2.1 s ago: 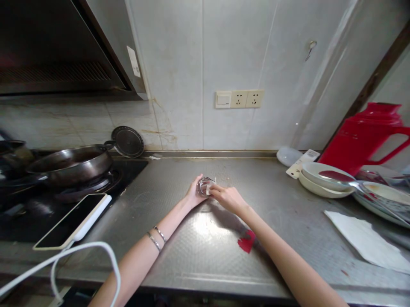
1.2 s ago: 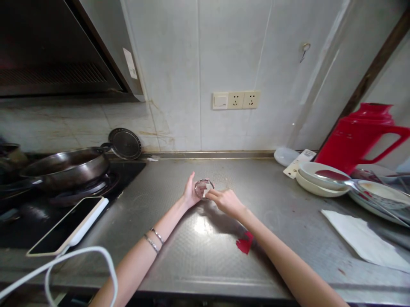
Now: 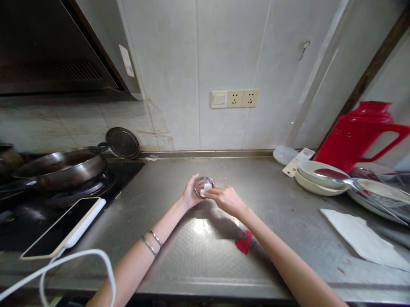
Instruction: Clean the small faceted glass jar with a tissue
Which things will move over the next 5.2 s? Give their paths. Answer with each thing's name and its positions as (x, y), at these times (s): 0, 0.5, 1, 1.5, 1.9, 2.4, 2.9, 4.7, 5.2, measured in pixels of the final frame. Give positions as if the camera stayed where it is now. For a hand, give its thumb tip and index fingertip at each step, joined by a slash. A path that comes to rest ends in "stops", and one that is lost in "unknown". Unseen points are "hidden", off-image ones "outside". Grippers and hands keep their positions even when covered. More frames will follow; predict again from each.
small folded white tissue: (206, 188) (204, 188) (209, 182) (205, 171) (201, 178) (202, 180) (206, 179) (202, 189) (196, 191)
right hand: (212, 197)/(204, 197) (207, 199)/(200, 196) (210, 181)/(208, 183) (213, 172)/(205, 172) (212, 178)/(202, 181) (208, 178)/(203, 180) (212, 178)/(208, 181) (211, 196)/(199, 191) (203, 199)/(193, 193)

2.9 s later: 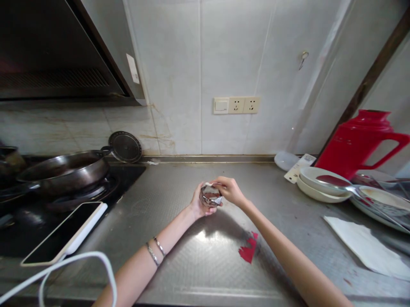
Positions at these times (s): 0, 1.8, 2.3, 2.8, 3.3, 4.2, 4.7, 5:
small faceted glass jar: (211, 195) hidden (205, 190) (209, 199) (213, 200) (206, 192) (203, 191) (203, 191)
small folded white tissue: (209, 185) (206, 195) (200, 197) (203, 192) (207, 189) (213, 188) (210, 190) (206, 195)
right hand: (215, 184)/(211, 186) (215, 202)/(202, 197) (206, 205)/(196, 199) (213, 197)/(201, 193) (216, 193)/(207, 191) (222, 191)/(211, 190) (219, 193)/(209, 192) (216, 200)/(203, 197)

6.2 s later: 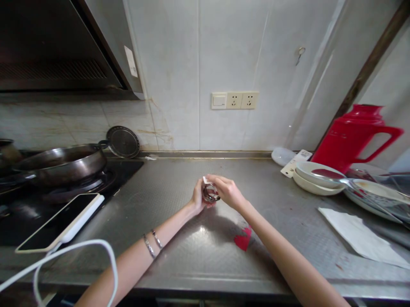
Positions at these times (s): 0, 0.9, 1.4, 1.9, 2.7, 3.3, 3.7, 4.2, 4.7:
small faceted glass jar: (210, 192) (200, 181) (201, 180) (202, 181) (206, 184) (202, 183) (201, 182) (208, 186) (206, 186)
small folded white tissue: (206, 180) (208, 180) (201, 187) (200, 184) (218, 173) (216, 179) (216, 178) (214, 177) (210, 176)
left hand: (204, 177)/(216, 186) (194, 174)/(205, 177) (194, 176)/(204, 178) unknown
right hand: (216, 184)/(205, 181) (218, 185)/(206, 180) (211, 193)/(197, 190) (208, 194)/(197, 187) (220, 175)/(216, 171) (216, 177)/(214, 173) (215, 180)/(214, 178) (214, 179)/(211, 183) (211, 180)/(206, 185)

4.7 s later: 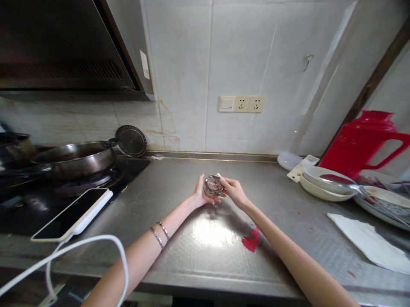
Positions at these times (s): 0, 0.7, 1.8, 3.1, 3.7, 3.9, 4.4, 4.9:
small folded white tissue: (218, 176) (220, 175) (212, 178) (214, 178) (214, 179) (216, 178) (218, 178) (210, 183)
left hand: (204, 174)/(220, 186) (227, 198)/(213, 173) (217, 197)/(213, 178) (217, 200)/(213, 181) (218, 198)/(213, 180) (218, 199)/(213, 181) (219, 201)/(214, 181) (222, 198)/(216, 180)
right hand: (220, 179)/(214, 185) (222, 180)/(216, 178) (220, 188)/(210, 180) (220, 185)/(212, 180) (222, 186)/(212, 180) (222, 185)/(214, 180) (222, 183)/(215, 179) (225, 193)/(209, 185)

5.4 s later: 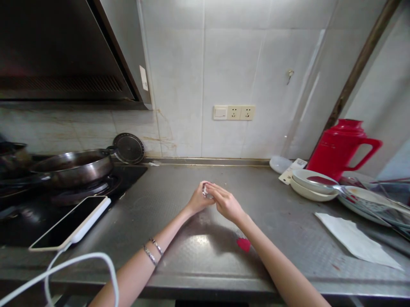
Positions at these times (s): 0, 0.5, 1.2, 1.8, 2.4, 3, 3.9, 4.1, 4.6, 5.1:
small folded white tissue: (205, 187) (209, 185) (214, 181) (213, 181) (214, 183) (216, 184) (211, 179) (211, 180) (214, 182) (214, 184)
left hand: (217, 200)/(211, 184) (217, 200)/(211, 183) (215, 196)/(211, 182) (214, 191)/(210, 186) (215, 192)/(211, 187) (221, 204)/(213, 183) (217, 192)/(209, 185) (217, 194)/(209, 186) (220, 200)/(211, 186) (221, 202)/(214, 186)
right hand: (218, 197)/(204, 189) (219, 192)/(207, 187) (219, 187)/(211, 181) (220, 188)/(212, 182) (220, 191)/(213, 184) (220, 189)/(214, 184) (216, 184)/(209, 180) (218, 186)/(209, 181) (220, 186)/(212, 182) (221, 187)/(212, 184)

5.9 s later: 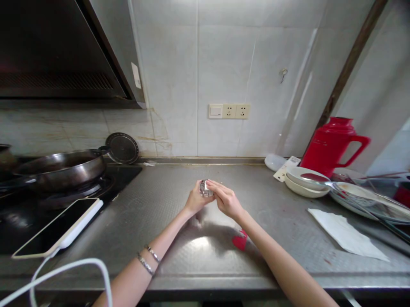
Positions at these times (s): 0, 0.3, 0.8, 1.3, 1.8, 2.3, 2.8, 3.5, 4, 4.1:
small folded white tissue: (206, 184) (211, 181) (212, 181) (210, 177) (216, 176) (211, 178) (212, 180) (211, 181) (212, 180) (215, 180)
left hand: (216, 196)/(208, 184) (217, 196)/(209, 184) (218, 198)/(210, 183) (215, 190)/(210, 186) (217, 207)/(202, 173) (217, 201)/(209, 183) (217, 202)/(210, 184) stops
right hand: (216, 192)/(205, 187) (218, 188)/(209, 183) (218, 187)/(210, 182) (208, 201)/(209, 176) (211, 191)/(213, 174) (214, 185)/(209, 179) (217, 186)/(211, 181) stops

